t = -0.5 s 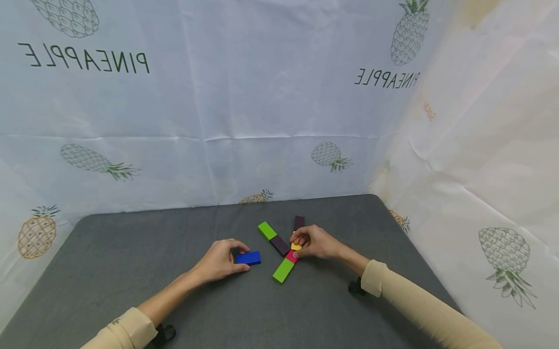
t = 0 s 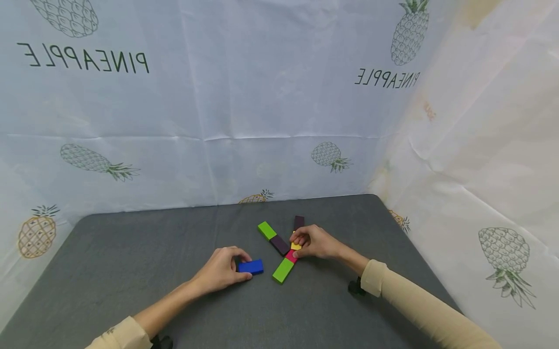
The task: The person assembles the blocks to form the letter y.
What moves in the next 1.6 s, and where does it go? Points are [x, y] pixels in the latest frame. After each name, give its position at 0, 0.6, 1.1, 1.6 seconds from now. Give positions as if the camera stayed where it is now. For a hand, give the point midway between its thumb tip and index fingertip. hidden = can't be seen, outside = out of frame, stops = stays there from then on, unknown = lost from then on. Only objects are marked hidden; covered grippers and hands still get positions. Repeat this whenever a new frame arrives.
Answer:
blue rectangular block: [251, 267] [258, 283] [262, 285] [262, 285]
left hand: [251, 272] [257, 291] [263, 293] [260, 297]

